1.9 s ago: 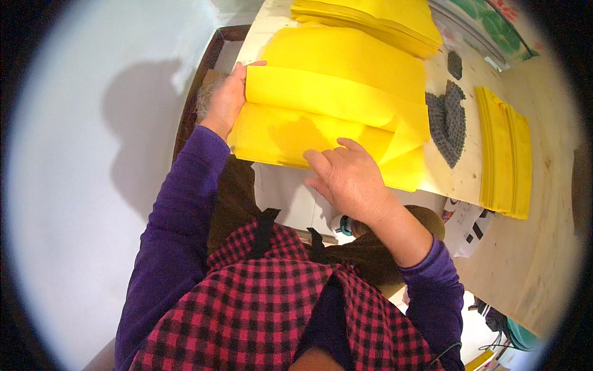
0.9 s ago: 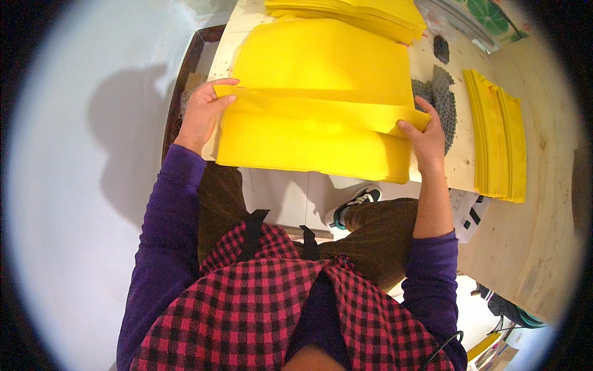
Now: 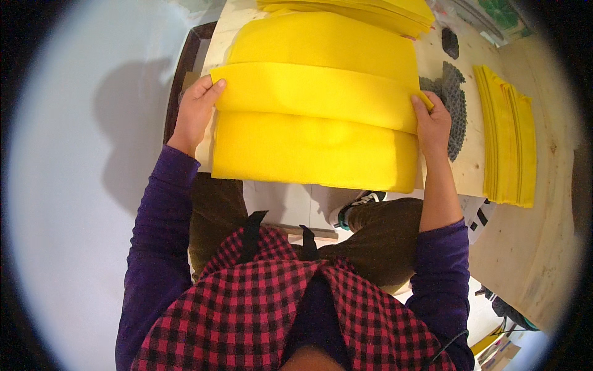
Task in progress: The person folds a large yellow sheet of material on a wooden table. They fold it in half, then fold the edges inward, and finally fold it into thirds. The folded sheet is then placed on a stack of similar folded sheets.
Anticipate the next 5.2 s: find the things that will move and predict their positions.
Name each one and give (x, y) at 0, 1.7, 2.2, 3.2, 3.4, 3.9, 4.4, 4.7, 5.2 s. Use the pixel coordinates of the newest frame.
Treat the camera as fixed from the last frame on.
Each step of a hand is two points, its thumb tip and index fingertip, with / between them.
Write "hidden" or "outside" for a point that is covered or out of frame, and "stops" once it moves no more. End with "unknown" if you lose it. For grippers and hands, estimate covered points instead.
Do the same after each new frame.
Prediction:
folded bundle of yellow sheets: (320, 74) (327, 64) (326, 66) (322, 65) (323, 63) (325, 64) (321, 64) (322, 62) (316, 82)
left hand: (222, 82)/(232, 76) (239, 76)/(233, 74) (228, 72)/(224, 64) (276, 85)/(258, 59) (278, 85)/(260, 59) (271, 80)/(255, 54) (231, 104)/(240, 102) (235, 91)/(243, 91) (216, 112)/(223, 107)
right hand: (414, 97)/(414, 95) (260, 94)/(281, 61) (379, 102)/(406, 85) (376, 100)/(403, 81) (319, 97)/(342, 68) (393, 115)/(414, 96) (426, 121)/(414, 123) (424, 111)/(415, 116) (423, 134)/(418, 140)

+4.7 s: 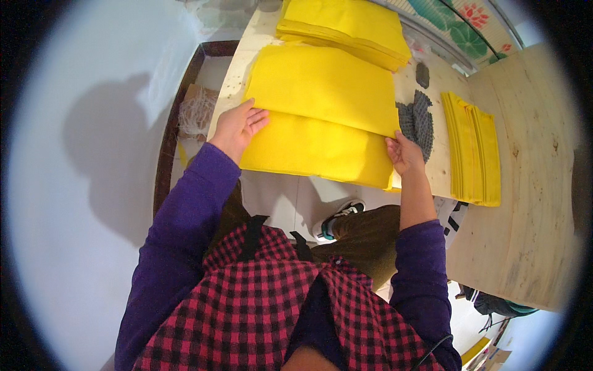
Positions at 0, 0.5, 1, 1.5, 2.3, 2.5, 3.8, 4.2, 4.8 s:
folded bundle of yellow sheets: (323, 86) (320, 100) (320, 106) (319, 108) (319, 107) (320, 104) (318, 110) (315, 108) (313, 108)
left hand: (252, 100)/(256, 102) (237, 114)/(240, 112) (244, 90)/(248, 93) (256, 72)/(254, 73) (253, 66)/(251, 67) (252, 68)/(254, 65) (248, 95)/(247, 94) (250, 94)/(250, 93) (223, 66)/(231, 62)
right hand: (399, 130)/(391, 134) (399, 146)/(394, 151) (397, 127)/(392, 130) (388, 102)/(390, 105) (393, 97)/(390, 96) (395, 101)/(392, 99) (390, 93)/(383, 85) (327, 107)/(337, 88) (330, 114)/(342, 93)

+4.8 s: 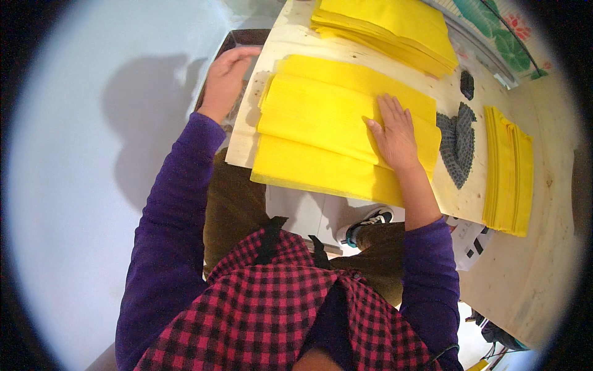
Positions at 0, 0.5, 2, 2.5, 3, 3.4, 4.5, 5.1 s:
folded bundle of yellow sheets: (349, 111) (353, 113) (353, 112) (354, 111) (360, 114) (353, 111) (349, 93) (446, 44)
left hand: (249, 60)/(259, 56) (331, 105)/(320, 77) (373, 120)/(361, 92) (314, 98)/(286, 75) (312, 96)/(281, 75) (313, 96)/(282, 75) (280, 86)/(228, 62) (438, 11)/(428, 2)
right hand: (368, 121)/(382, 97) (379, 128)/(399, 107) (388, 126)/(415, 114) (398, 134)/(425, 124) (376, 115)/(408, 102) (388, 127)/(409, 112) (371, 86)/(372, 72) (475, 72)/(470, 48)

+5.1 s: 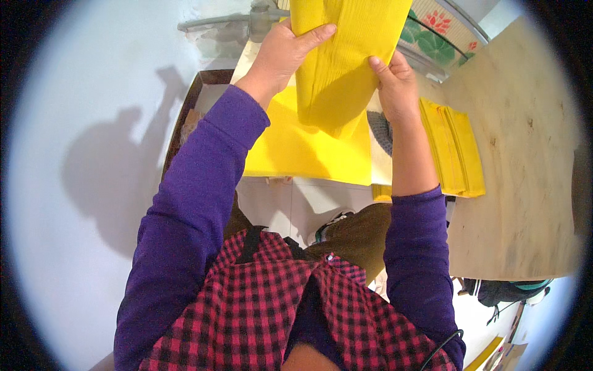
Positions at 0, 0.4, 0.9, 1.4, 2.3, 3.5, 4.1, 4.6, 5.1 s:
folded bundle of yellow sheets: (343, 51) (364, 59) (366, 65) (341, 145) (350, 165) (447, 159) (441, 152) (439, 151) (433, 154)
left hand: (329, 34)/(330, 30) (337, 63)/(337, 65) (334, 92)/(334, 92) (330, 142)/(331, 141) (332, 148)/(336, 147) (441, 137)/(440, 136) (434, 127)/(432, 125) (428, 126)/(421, 115) (426, 126)/(414, 107)
right hand: (367, 61)/(363, 49) (362, 87)/(362, 78) (358, 104)/(357, 98) (348, 145)/(347, 142) (369, 204)/(363, 201) (461, 191)/(460, 190) (458, 181)/(458, 182) (458, 177)/(464, 174) (463, 194)/(472, 194)

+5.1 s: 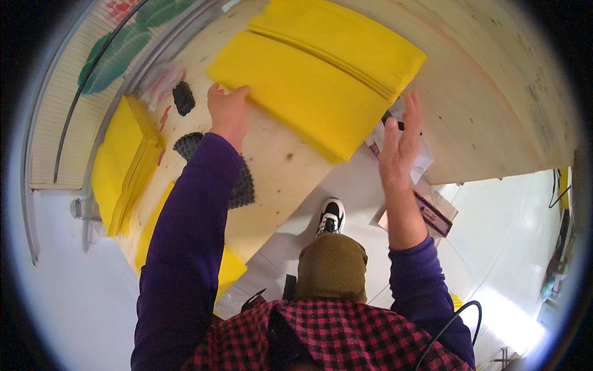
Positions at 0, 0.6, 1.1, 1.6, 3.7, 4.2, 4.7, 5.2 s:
folded bundle of yellow sheets: (301, 91) (301, 91) (301, 91) (307, 89) (292, 91) stops
left hand: (248, 86)/(219, 84) (244, 80)/(238, 77) (243, 71)/(223, 59) (292, 52)/(295, 26) (291, 69)/(287, 55) (292, 62)/(277, 47) (263, 51)/(247, 38) (265, 50)/(242, 38)
right hand: (387, 116)/(403, 94) (353, 125)/(384, 98) (365, 120)/(387, 92) (376, 83)/(380, 69) (294, 105)/(312, 72) (293, 109)/(311, 74) (292, 112)/(314, 73) (323, 129)/(352, 90)

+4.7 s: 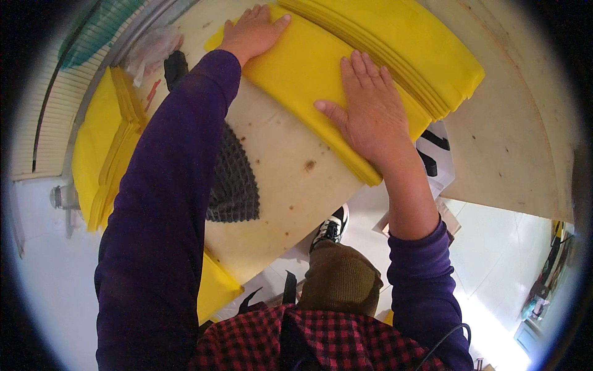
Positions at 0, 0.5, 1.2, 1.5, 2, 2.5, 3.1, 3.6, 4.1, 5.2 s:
folded bundle of yellow sheets: (310, 79) (315, 81) (323, 90) (328, 90) (309, 72) stops
flat stack of yellow sheets: (215, 286) (215, 286) (215, 286) (215, 286) (215, 286) (215, 286) (215, 286) (215, 286) (165, 279) (168, 272)
gray mesh cloth: (232, 181) (232, 181) (232, 181) (232, 181) (232, 181) (232, 181) (209, 120) (178, 139) stops
left hand: (283, 22)/(264, 5) (285, 22)/(259, 5) (269, 18)/(251, 5) (269, 14)/(248, 5) (235, 9)/outside (96, 235)/(79, 210) (153, 329)/(139, 321) (160, 314)/(147, 304) (141, 280)/(139, 273) (139, 267)/(130, 262)
right hand: (318, 104)/(352, 59) (356, 133)/(397, 91) (359, 133)/(400, 95) (362, 142)/(402, 105) (374, 146)/(407, 110) (315, 223)/(328, 175) (218, 117)/(233, 104) (201, 202)/(200, 180) (218, 226)/(215, 203) (225, 210)/(222, 188)

